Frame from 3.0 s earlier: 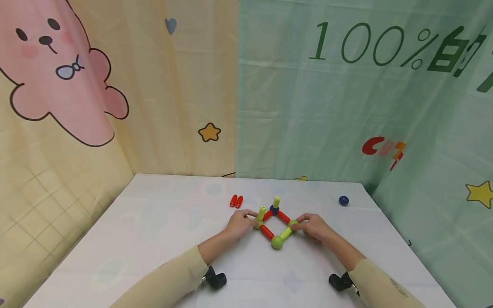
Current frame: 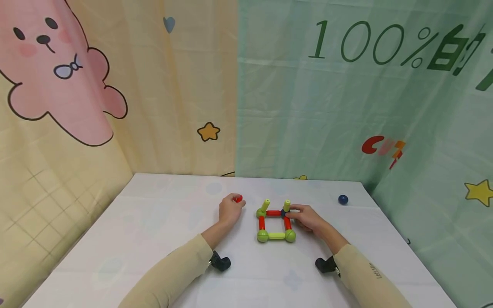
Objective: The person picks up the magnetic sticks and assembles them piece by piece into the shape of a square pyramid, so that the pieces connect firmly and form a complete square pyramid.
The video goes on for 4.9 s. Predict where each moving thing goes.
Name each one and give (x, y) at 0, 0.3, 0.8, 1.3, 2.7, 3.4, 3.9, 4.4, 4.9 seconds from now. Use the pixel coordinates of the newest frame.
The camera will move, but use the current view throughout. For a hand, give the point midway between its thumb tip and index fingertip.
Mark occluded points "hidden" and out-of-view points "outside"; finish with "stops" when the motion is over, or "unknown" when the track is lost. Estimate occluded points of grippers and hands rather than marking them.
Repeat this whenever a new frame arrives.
red magnetic stick: (239, 199) (239, 199) (243, 202) (246, 203) (246, 205) (248, 211) (253, 217) (258, 222) (262, 224)
left hand: (241, 199) (238, 200) (241, 205) (243, 207) (243, 205) (246, 211) (251, 217) (257, 222) (261, 224)

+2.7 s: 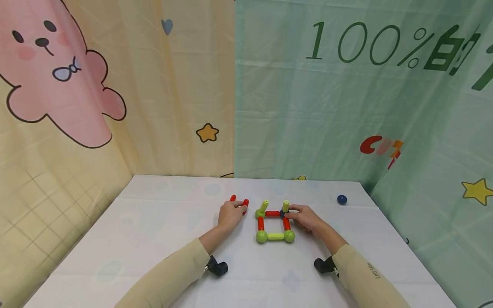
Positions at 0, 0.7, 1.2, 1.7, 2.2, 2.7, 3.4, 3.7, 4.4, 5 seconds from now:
red magnetic stick: (245, 205) (247, 211) (252, 218) (257, 223) (261, 224) (262, 224) (260, 222) (259, 218) (257, 213) (257, 211)
left hand: (242, 206) (245, 212) (250, 218) (256, 223) (260, 224) (262, 232) (259, 230) (257, 228) (254, 221) (257, 218)
right hand: (283, 214) (283, 213) (283, 213) (283, 213) (283, 213) (283, 213) (284, 213) (285, 214) (289, 221) (290, 227)

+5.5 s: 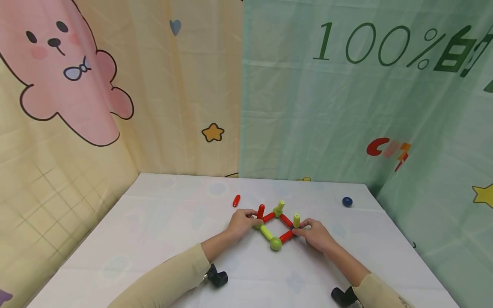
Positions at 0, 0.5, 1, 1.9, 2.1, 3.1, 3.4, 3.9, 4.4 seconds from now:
left hand: (260, 220) (260, 217) (262, 215) (262, 215) (262, 215) (255, 209) (247, 201) (238, 198) (236, 200)
right hand: (295, 232) (294, 236) (292, 243) (295, 222) (289, 218) stops

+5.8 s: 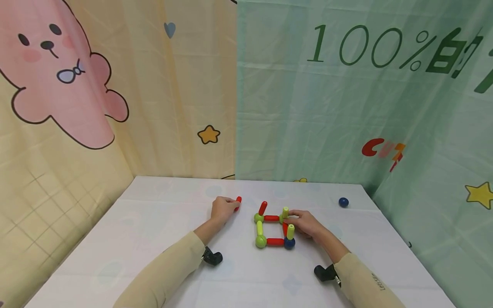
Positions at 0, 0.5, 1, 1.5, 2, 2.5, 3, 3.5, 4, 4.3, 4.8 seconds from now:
red magnetic stick: (238, 203) (238, 203) (239, 205) (244, 210) (252, 216) (261, 224) (263, 229) stops
left hand: (236, 205) (236, 204) (237, 206) (242, 210) (251, 216) (259, 224) (261, 229) stops
right hand: (283, 219) (284, 220) (283, 219) (283, 219) (283, 219) (283, 219) (283, 219) (284, 219) (291, 230) (290, 233) (286, 231)

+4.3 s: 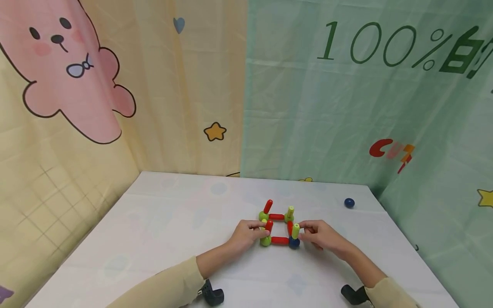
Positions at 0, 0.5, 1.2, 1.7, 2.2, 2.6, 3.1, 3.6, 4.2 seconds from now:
left hand: (269, 231) (269, 230) (271, 228) (268, 222) (265, 208) (268, 209) (269, 215) stops
right hand: (295, 233) (291, 230) (288, 230) (293, 224) (289, 213) (288, 214) (286, 215) stops

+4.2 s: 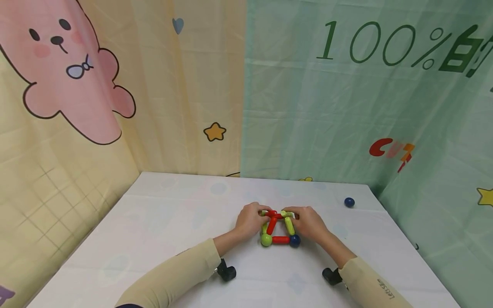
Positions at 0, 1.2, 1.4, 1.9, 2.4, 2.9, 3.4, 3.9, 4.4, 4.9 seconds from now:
left hand: (270, 216) (266, 238) stops
right hand: (284, 217) (285, 234) (285, 232) (304, 211) (326, 197) (348, 196) (353, 200) (353, 202) (353, 204) (344, 202)

